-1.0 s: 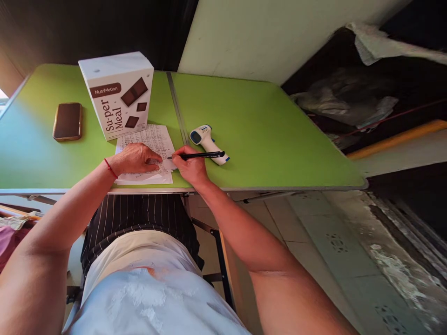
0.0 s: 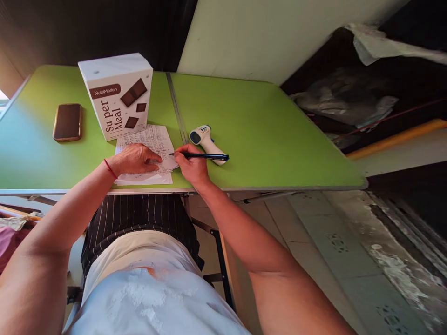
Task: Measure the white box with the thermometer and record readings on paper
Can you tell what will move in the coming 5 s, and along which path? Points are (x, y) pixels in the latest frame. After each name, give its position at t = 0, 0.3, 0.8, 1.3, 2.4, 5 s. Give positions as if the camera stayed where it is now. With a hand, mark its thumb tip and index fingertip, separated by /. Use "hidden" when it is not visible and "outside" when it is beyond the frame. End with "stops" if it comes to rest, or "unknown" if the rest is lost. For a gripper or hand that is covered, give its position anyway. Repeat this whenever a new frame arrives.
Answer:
white Super Meal box: (118, 98) (118, 98) (116, 98) (130, 104) (148, 115) (149, 116)
black pen: (200, 155) (199, 160) (179, 163) (174, 161) stops
white and blue infrared thermometer: (207, 144) (207, 144) (207, 144) (207, 144) (167, 159) (157, 158)
left hand: (155, 167)/(159, 163) (156, 154)/(154, 155) (120, 115)/(101, 96) (125, 116)/(118, 108) (137, 127)/(139, 119) (137, 136)/(136, 126)
right hand: (174, 153)/(176, 154) (176, 147)/(173, 150) (173, 153)/(179, 138) (178, 155)/(170, 150) (152, 168)/(152, 162) (144, 163)/(147, 163)

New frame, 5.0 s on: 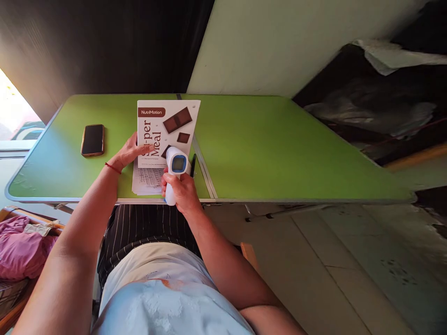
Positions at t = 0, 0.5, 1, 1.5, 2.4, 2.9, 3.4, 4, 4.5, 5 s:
white Super Meal box: (166, 131) (165, 132) (144, 116) stops
black pen: (193, 167) (193, 167) (193, 167) (193, 167) (222, 161) (213, 165) (210, 165) (211, 165) stops
white and blue infrared thermometer: (175, 169) (174, 170) (218, 152) (219, 149) (229, 155) stops
left hand: (155, 149)/(153, 140) (153, 148)/(152, 138) (139, 133)/(129, 122) (137, 130)/(126, 113) (179, 180)/(183, 166) stops
right hand: (163, 174)/(164, 173) (163, 174)/(164, 173) (211, 160)/(218, 155) (212, 154)/(208, 152) (199, 159)/(195, 159) (186, 169)/(189, 170) (185, 170)/(187, 172) (186, 169)/(188, 172) stops

